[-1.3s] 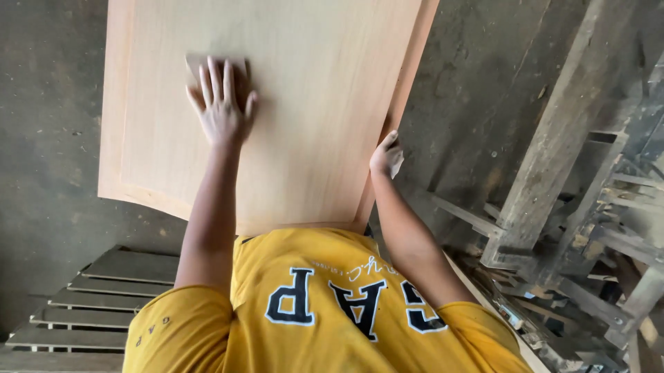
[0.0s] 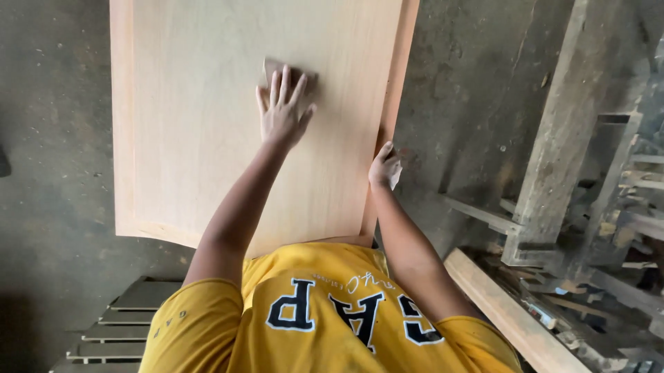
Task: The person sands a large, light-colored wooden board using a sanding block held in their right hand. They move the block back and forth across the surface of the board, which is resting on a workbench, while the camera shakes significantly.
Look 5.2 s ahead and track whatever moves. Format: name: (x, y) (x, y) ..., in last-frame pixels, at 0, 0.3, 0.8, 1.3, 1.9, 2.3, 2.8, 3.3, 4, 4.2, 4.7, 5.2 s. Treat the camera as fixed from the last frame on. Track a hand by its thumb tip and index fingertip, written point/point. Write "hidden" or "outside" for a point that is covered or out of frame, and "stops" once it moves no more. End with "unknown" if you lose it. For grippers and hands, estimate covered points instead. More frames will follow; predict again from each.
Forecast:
brown sanding block: (288, 81) (293, 98) (313, 91) (306, 101) (187, 154) (153, 189) (147, 189) (152, 150) (190, 76) (216, 128) (232, 93) (272, 109)
left hand: (313, 111)/(305, 79) (318, 124)/(308, 91) (336, 119)/(329, 84) (333, 130)/(321, 95) (223, 173)/(197, 146) (184, 193)/(159, 179) (185, 180)/(144, 169) (185, 143)/(139, 131) (223, 86)/(187, 65) (242, 139)/(213, 116) (258, 102)/(226, 76) (294, 128)/(270, 94)
right hand: (390, 141)/(383, 154) (390, 143)/(382, 154) (389, 139)/(380, 155) (390, 141)/(381, 154) (356, 130)/(372, 111) (309, 122)/(314, 100) (308, 121)/(313, 98) (306, 120)/(313, 98) (305, 120)/(309, 98) (340, 127)/(354, 105) (357, 127)/(374, 107) (356, 128)/(372, 108)

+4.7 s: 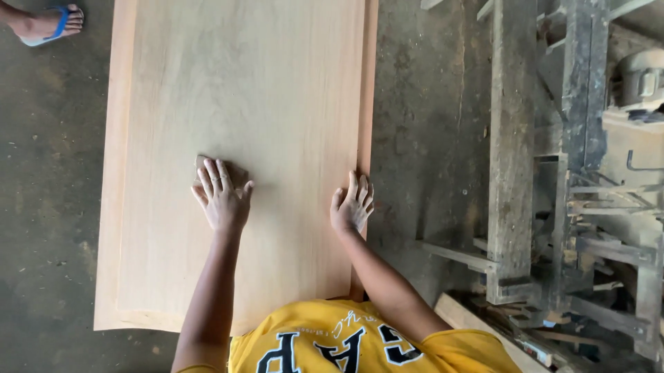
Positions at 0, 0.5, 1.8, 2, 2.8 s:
brown sanding block: (222, 173) (260, 182) (281, 152) (287, 163) (300, 165)
left hand: (247, 178)/(216, 158) (282, 197)/(257, 169) (304, 177)/(284, 144) (307, 189)/(288, 159) (290, 174)/(285, 156)

